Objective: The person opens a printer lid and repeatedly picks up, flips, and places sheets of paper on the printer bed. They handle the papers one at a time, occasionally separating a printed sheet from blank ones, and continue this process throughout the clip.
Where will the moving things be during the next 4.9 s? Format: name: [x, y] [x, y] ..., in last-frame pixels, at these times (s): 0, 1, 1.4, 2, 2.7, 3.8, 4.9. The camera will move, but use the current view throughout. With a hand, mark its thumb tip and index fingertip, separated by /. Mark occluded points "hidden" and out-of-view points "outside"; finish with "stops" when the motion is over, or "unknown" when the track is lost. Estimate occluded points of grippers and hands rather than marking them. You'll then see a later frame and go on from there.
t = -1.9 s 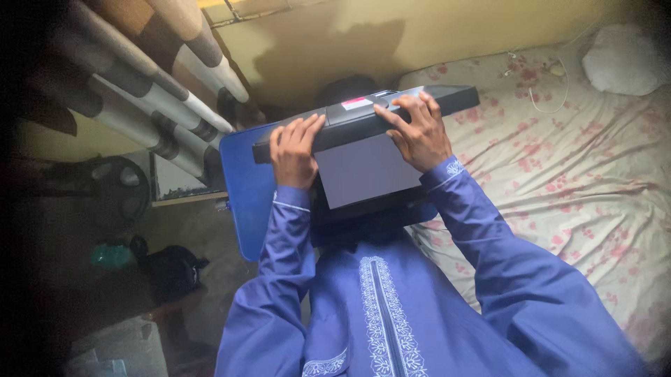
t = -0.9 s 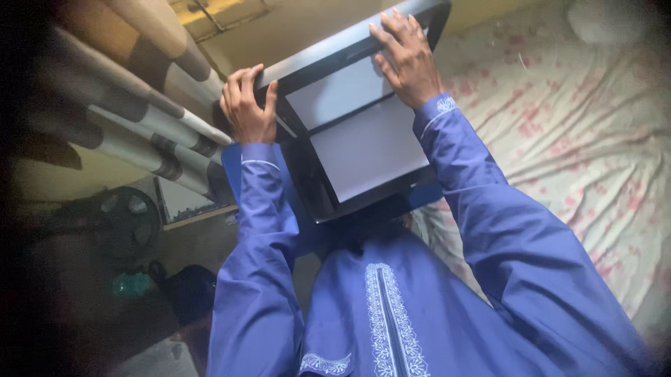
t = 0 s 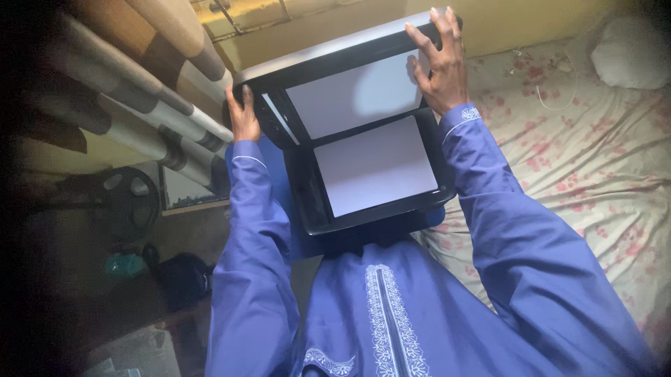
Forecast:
left hand: [245, 88]/[237, 82] [249, 93]/[240, 85] [258, 107]/[232, 98] [272, 120]/[235, 100] [333, 178]/[317, 176] [333, 186]/[326, 188] [331, 187]/[323, 182]
right hand: [414, 62]/[407, 27] [407, 70]/[405, 28] [403, 75]/[413, 29] [408, 94]/[410, 49] [418, 162]/[427, 145] [420, 156]/[428, 158] [419, 157]/[427, 158]

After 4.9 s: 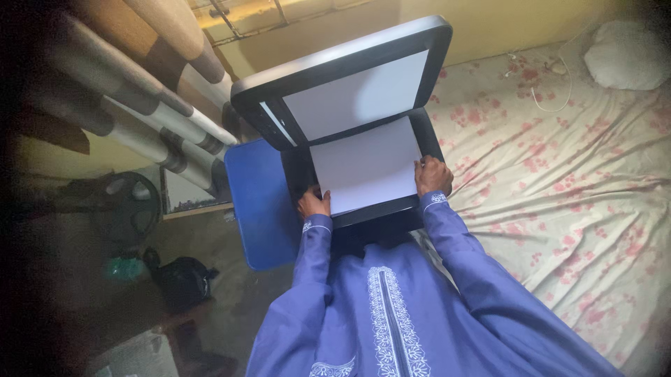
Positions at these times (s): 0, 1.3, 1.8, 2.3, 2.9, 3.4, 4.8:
white paper sheet: [367, 165] [370, 165] [378, 170] [350, 186] [350, 191] [337, 196] [336, 197]
white paper sheet: hidden hidden hidden [399, 150] [399, 150] [399, 150] [389, 161]
left hand: [328, 192]/[320, 186] [330, 192]/[315, 184] [346, 174]/[332, 156] [333, 196]/[328, 196] [330, 195]/[323, 192] [321, 200]/[312, 195] [320, 201]/[313, 196]
right hand: [416, 161]/[423, 163] [419, 165]/[426, 159] [411, 138]/[414, 131] [379, 175]/[380, 171] [379, 173]/[386, 172] [369, 177]/[378, 166] [420, 169]/[427, 169]

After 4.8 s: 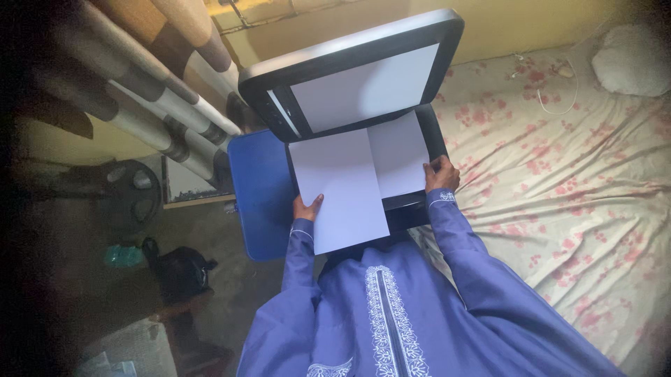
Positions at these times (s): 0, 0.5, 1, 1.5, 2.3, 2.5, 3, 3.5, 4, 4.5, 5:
white paper sheet: [396, 155] [400, 152] [406, 156] [410, 131] [348, 198] [344, 193] [340, 187] [324, 173] [317, 175] [313, 159] [318, 198]
left hand: [323, 194]/[316, 189] [323, 194]/[317, 190] [321, 193]/[313, 188] [321, 196]/[312, 189] [329, 195]/[321, 191] [322, 191]/[318, 189] [317, 186]/[313, 185] [306, 184]/[299, 181] [304, 180]/[295, 179] [302, 180]/[294, 177] [303, 207]/[297, 200]
right hand: [425, 165]/[432, 166] [428, 155]/[435, 156] [436, 154]/[449, 148] [436, 131]/[435, 126] [363, 169]/[370, 161] [371, 176]/[382, 165] [368, 185]/[379, 174] [363, 184]/[367, 160] [350, 171]/[350, 166] [345, 167]/[347, 161] [404, 168]/[414, 160]

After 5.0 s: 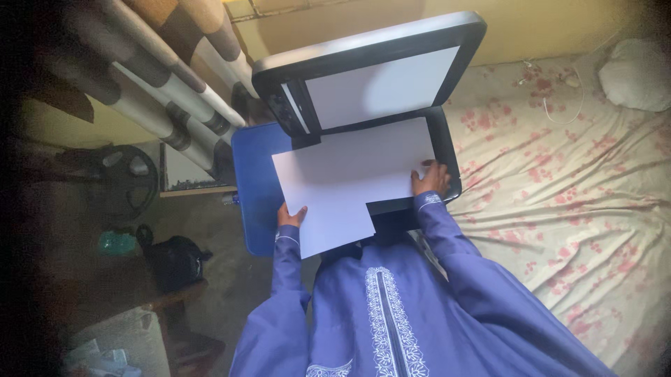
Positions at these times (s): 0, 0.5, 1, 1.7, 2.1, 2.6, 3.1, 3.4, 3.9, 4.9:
white paper sheet: [324, 197] [327, 195] [327, 195] [328, 195] [327, 200] [303, 195] hidden hidden hidden hidden
white paper sheet: [383, 160] [383, 162] [380, 164] [399, 161] [411, 166] [357, 200] [340, 198] [336, 182] [333, 174] [333, 185]
left hand: [306, 205]/[300, 198] [307, 204]/[302, 197] [308, 204]/[301, 197] [310, 203]/[302, 194] [308, 205]/[299, 193] [302, 189]/[300, 190] [314, 195]/[309, 188] [308, 190]/[307, 185] [314, 182]/[308, 178] [315, 201]/[311, 194]
right hand: [411, 171]/[422, 163] [414, 180]/[436, 167] [414, 174]/[431, 163] [430, 164]/[437, 160] [448, 158]/[450, 153] [379, 156]/[389, 159] [361, 173]/[379, 157] [367, 166]/[370, 155] [358, 163]/[362, 156] [386, 175]/[395, 166]

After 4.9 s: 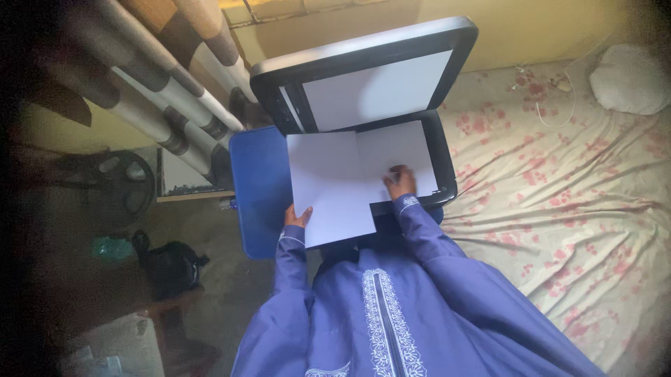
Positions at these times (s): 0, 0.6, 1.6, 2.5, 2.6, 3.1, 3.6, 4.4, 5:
white paper sheet: [388, 161] [382, 165] [381, 167] [414, 149] [400, 158] [340, 201] stops
right hand: [383, 178]/[392, 169] [406, 187]/[432, 165] [400, 186]/[420, 174] [479, 125]/[474, 118] [465, 130]/[461, 121] [368, 154]/[375, 142] [368, 191]/[371, 182] [375, 185]/[386, 187] [384, 181]/[388, 179]

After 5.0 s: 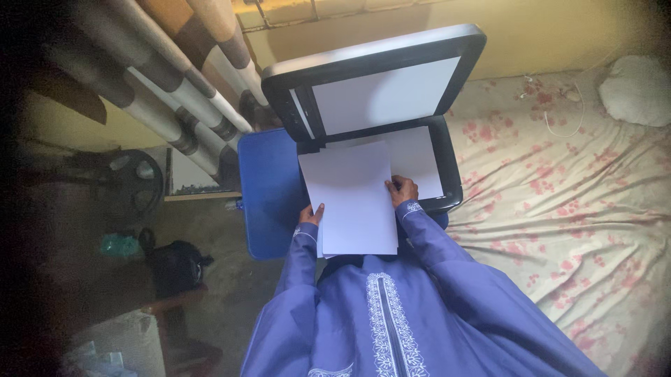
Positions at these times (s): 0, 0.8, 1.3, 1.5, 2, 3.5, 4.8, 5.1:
white paper sheet: [349, 199] [351, 198] [320, 199] [315, 202] [305, 206] [332, 203] hidden hidden
white paper sheet: [412, 161] [412, 161] [418, 179] [406, 178] [393, 174] [391, 169] [353, 200] [351, 200]
stack of white paper: hidden hidden [421, 182] [409, 181] [396, 178] [424, 155] stops
left hand: [325, 199]/[325, 198] [325, 201]/[324, 200] [297, 196]/[299, 202] [291, 200]/[292, 201] [288, 203]/[266, 196] [316, 201]/[303, 197] [326, 204]/[314, 189] [325, 204]/[316, 191]
right hand: [387, 182]/[391, 180] [390, 184]/[398, 181] [446, 196]/[455, 200] [429, 194]/[450, 197] [415, 195]/[424, 199] [409, 163]/[408, 162] [390, 171]/[392, 168] [390, 171]/[393, 168]

